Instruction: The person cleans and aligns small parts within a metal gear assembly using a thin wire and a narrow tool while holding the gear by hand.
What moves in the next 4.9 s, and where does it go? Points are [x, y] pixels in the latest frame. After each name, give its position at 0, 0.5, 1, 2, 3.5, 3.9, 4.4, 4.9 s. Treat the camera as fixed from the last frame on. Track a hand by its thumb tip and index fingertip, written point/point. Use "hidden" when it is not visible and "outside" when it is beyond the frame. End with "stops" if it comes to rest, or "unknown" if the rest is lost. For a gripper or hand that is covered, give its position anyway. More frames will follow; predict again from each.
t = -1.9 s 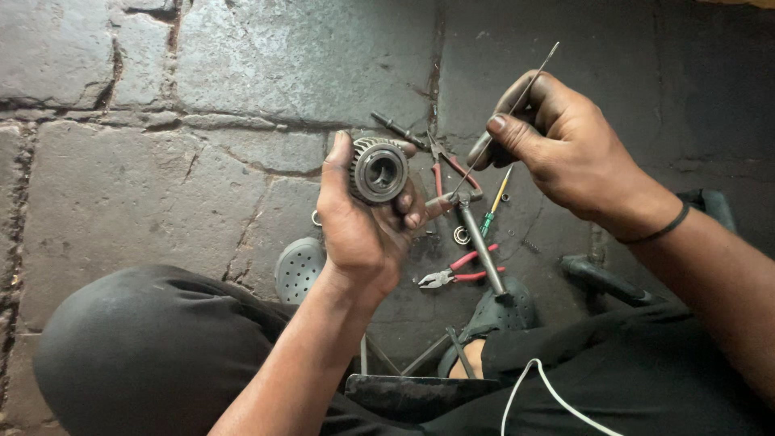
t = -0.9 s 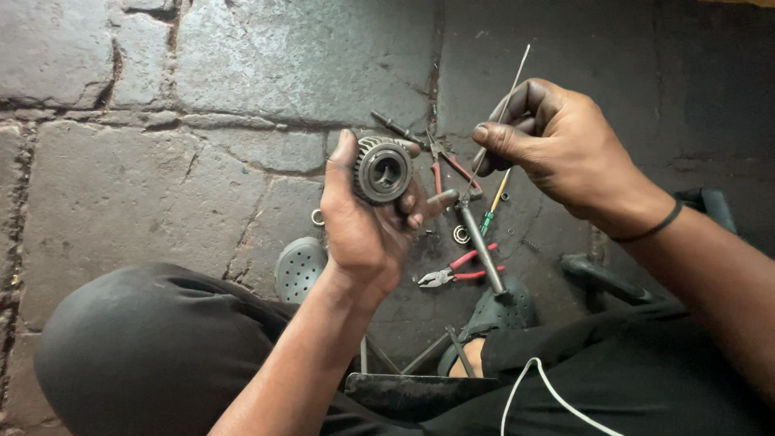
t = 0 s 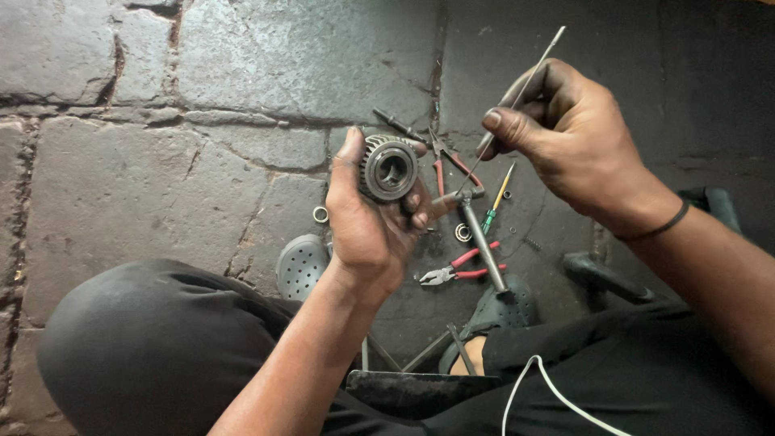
toothed metal gear: [389, 167] [387, 168] [390, 168] [400, 176] [416, 174] [417, 172] [416, 175] [424, 179]
thin metal wire: [510, 110] [513, 115] [529, 102] [534, 131] [511, 157] [505, 158] [502, 165] [534, 151]
left hand: [344, 136]/[420, 153] [342, 134]/[415, 151] [344, 137]/[418, 153] [361, 138]/[416, 172] [392, 139]/[428, 187] [388, 136]/[427, 188] [387, 137]/[430, 186] [405, 147]/[429, 184]
right hand: [492, 118]/[505, 109] [494, 129]/[505, 116] [503, 108]/[516, 99] [494, 147]/[513, 132] [475, 174]/[479, 158] [476, 172]/[478, 161] [471, 179]/[476, 165] [486, 166]/[503, 141]

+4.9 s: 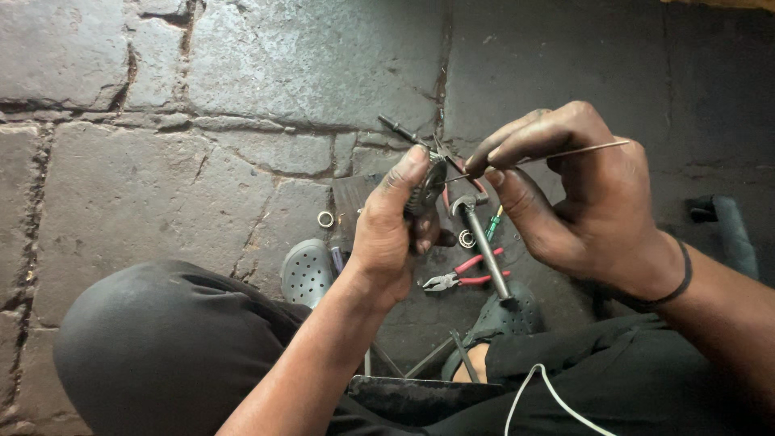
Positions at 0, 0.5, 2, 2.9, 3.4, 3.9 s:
thin metal wire: [535, 159] [534, 156] [512, 181] [507, 186] [533, 185] [542, 184]
left hand: [409, 154]/[432, 190] [411, 155]/[434, 185] [406, 152]/[432, 184] [398, 155]/[438, 173] [398, 150]/[443, 176] [405, 160]/[447, 175]
right hand: [488, 173]/[505, 149] [486, 173]/[502, 150] [476, 194]/[483, 179] [470, 202]/[475, 184] [486, 194]/[495, 177] [490, 200]/[501, 176]

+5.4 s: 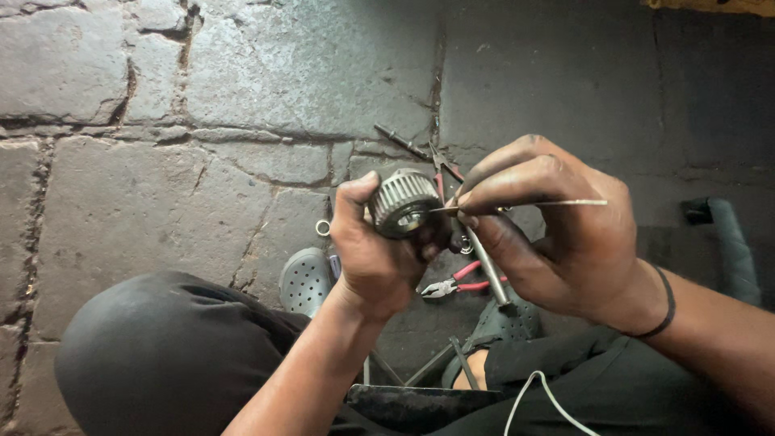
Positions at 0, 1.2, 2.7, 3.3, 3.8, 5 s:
toothed metal gear: [406, 203] [403, 201] [418, 196] [427, 198] stops
thin metal wire: [517, 205] [475, 216] [496, 184] [521, 186] [548, 182] [526, 188]
left hand: [363, 171]/[430, 190] [373, 176]/[428, 195] [382, 179]/[451, 190] [389, 168]/[449, 188] [403, 174]/[443, 188] [411, 180]/[448, 181]
right hand: [460, 223]/[474, 194] [451, 230]/[454, 213] [465, 192]/[474, 178] [480, 194]/[492, 180] [504, 196]/[513, 180] [477, 206]/[485, 179]

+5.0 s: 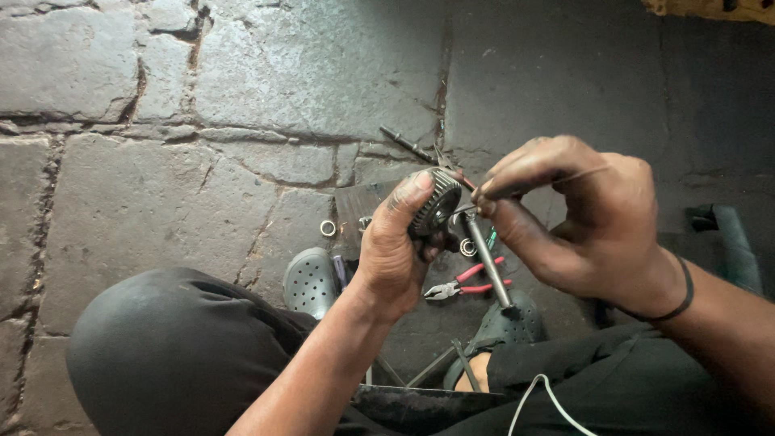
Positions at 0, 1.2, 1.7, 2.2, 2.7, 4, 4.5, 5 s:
toothed metal gear: [436, 203] [427, 199] [427, 199] [428, 197] [449, 193] [424, 191] stops
thin metal wire: [533, 189] [521, 181] [529, 161] [558, 126] [632, 124] [577, 164] [558, 193] [556, 183]
left hand: [417, 182]/[453, 183] [407, 173]/[444, 189] [408, 170]/[437, 188] [398, 170]/[451, 176] [485, 213]/[466, 171] [454, 204]/[429, 164] [443, 207]/[427, 167] [440, 203]/[423, 162]
right hand: [484, 207]/[493, 180] [477, 204]/[487, 177] [487, 182]/[494, 162] [561, 114]/[539, 104] [605, 116]/[627, 84] [485, 198]/[480, 174] [474, 205]/[470, 181] [475, 207]/[462, 185]

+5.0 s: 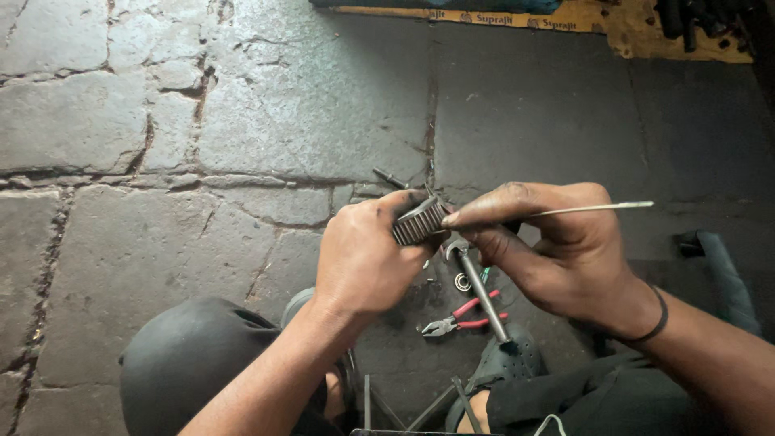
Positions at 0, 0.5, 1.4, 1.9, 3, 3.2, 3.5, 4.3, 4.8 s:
thin metal wire: [542, 214] [542, 222] [534, 245] [566, 170] [528, 230] [525, 239] [516, 256] [492, 288] [531, 241]
left hand: [439, 235]/[422, 196] [438, 244]/[424, 199] [425, 239]/[417, 202] [440, 230]/[414, 197] [425, 234]/[407, 200] [422, 231]/[408, 196] stops
right hand: [471, 238]/[458, 218] [467, 238]/[453, 218] [455, 247]/[447, 228] [487, 203]/[474, 190] [480, 229]/[452, 228] [475, 233]/[451, 229] [468, 250]/[450, 237] [453, 269]/[444, 253] [473, 241]/[455, 240]

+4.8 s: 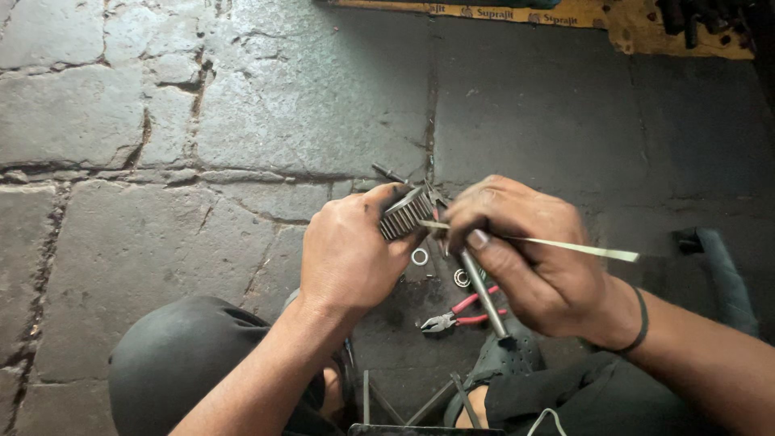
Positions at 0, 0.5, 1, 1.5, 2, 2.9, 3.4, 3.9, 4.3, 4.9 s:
thin metal wire: [529, 240] [530, 227] [526, 250] [488, 276] [487, 285] [563, 235] [527, 256] [524, 257] [525, 257] [535, 257]
right hand: [471, 240]/[453, 239] [469, 228]/[451, 233] [464, 243]/[452, 244] [443, 252]/[436, 248] [444, 258]/[434, 252] [485, 223]/[463, 236] [458, 242]/[444, 244] [457, 239]/[446, 242] [459, 236]/[445, 236] [467, 241]/[454, 242]

